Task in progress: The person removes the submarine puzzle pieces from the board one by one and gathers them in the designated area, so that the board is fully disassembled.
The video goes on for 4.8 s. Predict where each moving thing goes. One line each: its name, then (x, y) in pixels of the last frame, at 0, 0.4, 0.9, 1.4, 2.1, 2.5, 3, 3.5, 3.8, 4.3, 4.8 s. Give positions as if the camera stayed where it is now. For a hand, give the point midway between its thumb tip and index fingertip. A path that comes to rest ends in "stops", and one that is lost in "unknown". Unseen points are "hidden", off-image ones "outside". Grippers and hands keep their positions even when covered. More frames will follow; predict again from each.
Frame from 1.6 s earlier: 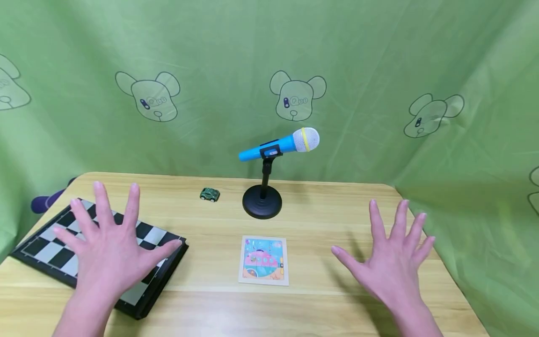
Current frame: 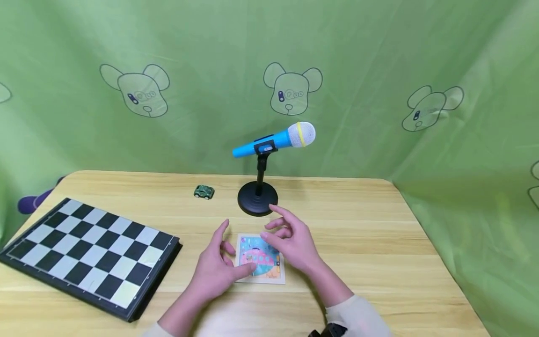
left hand: (255, 240) (256, 249) (260, 255) stops
right hand: (280, 219) (266, 233) (263, 242) (261, 244) (260, 247) (260, 247) (260, 247) (262, 245) (264, 245) (267, 246) (269, 245)

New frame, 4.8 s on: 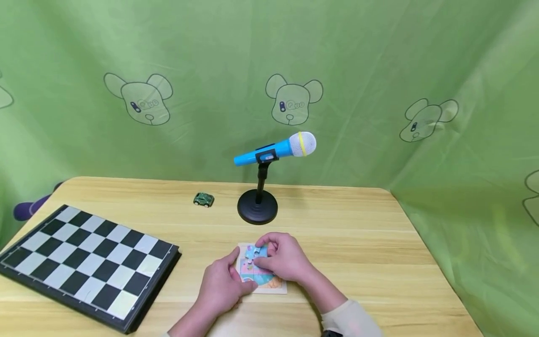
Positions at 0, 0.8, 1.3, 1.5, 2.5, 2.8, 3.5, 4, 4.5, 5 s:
blue and purple corner puzzle piece: (253, 252) (280, 250) (295, 245) (303, 244) stops
right hand: (269, 253) (296, 250) (312, 245) (318, 245) (322, 246) (321, 245) (306, 248) (282, 256) (270, 259) (268, 259)

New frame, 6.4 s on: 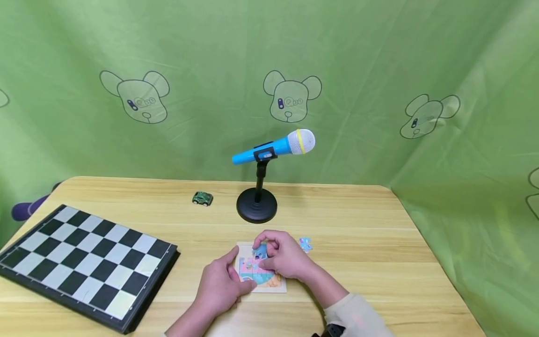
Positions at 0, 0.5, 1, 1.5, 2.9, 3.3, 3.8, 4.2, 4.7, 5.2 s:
light blue edge puzzle piece: (261, 250) (262, 250) (261, 250) (262, 249) (259, 250) (254, 255) (254, 255) (262, 252) (281, 247) (308, 245)
right hand: (271, 255) (273, 253) (270, 253) (279, 250) (278, 252) (275, 253) (271, 256) (280, 254) (299, 249) (323, 249)

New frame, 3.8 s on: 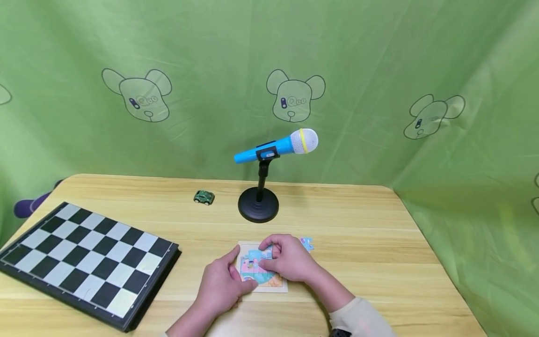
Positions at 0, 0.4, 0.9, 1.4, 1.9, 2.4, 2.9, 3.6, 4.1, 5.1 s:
light blue edge puzzle piece: (255, 255) (264, 252) (282, 247) (309, 246) (324, 245) stops
right hand: (273, 255) (282, 254) (301, 249) (325, 249) (341, 247) (342, 244) (341, 244) (305, 251) (289, 254) (286, 256)

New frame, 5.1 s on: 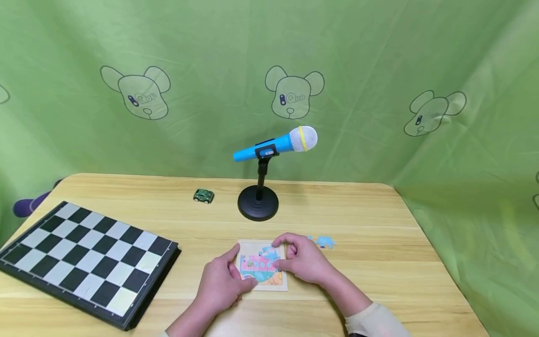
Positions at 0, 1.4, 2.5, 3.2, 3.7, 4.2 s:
blue and pink corner puzzle piece: (269, 253) (286, 258) (339, 255) (344, 243) stops
right hand: (286, 254) (302, 261) (353, 258) (358, 244) stops

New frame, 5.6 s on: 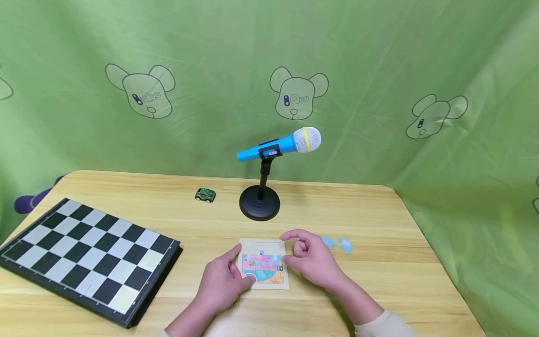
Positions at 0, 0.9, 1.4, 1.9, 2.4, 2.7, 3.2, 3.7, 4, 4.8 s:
pink submarine puzzle piece: (249, 261) (249, 261) (249, 261) (250, 261) (249, 261) (247, 263) (248, 264) (249, 263) (253, 260) (292, 262)
right hand: (294, 248) (269, 257) (270, 262) (269, 261) (268, 262) (267, 261) (265, 263) (266, 262) (269, 259) (307, 261)

